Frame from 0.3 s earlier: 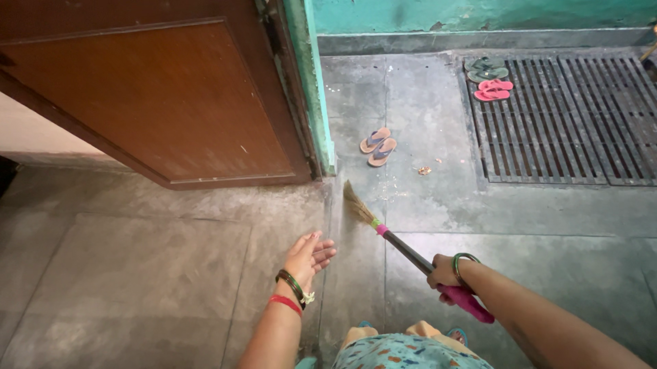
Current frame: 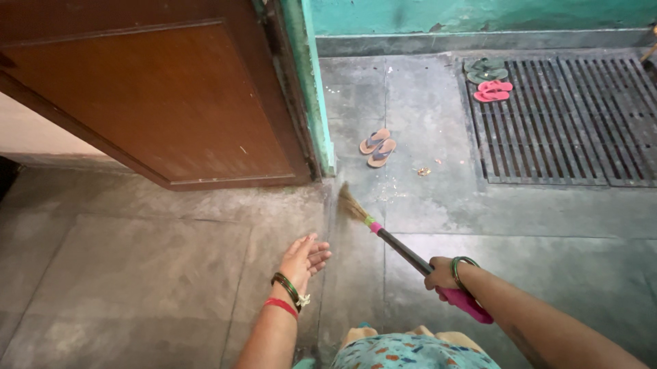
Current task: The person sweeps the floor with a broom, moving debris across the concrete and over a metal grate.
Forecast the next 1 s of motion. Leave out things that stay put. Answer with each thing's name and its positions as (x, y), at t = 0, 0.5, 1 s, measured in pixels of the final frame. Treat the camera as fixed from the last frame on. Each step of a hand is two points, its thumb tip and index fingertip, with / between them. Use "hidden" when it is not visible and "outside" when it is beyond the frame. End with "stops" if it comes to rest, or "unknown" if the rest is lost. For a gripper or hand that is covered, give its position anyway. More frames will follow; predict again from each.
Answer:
grass broom with black and pink handle: (406, 252) (422, 270) (463, 256)
left hand: (310, 237)/(316, 236) (331, 236)/(336, 236) (349, 245)/(351, 244)
right hand: (428, 286)/(431, 280) (474, 304)/(463, 289) (496, 296)/(493, 283)

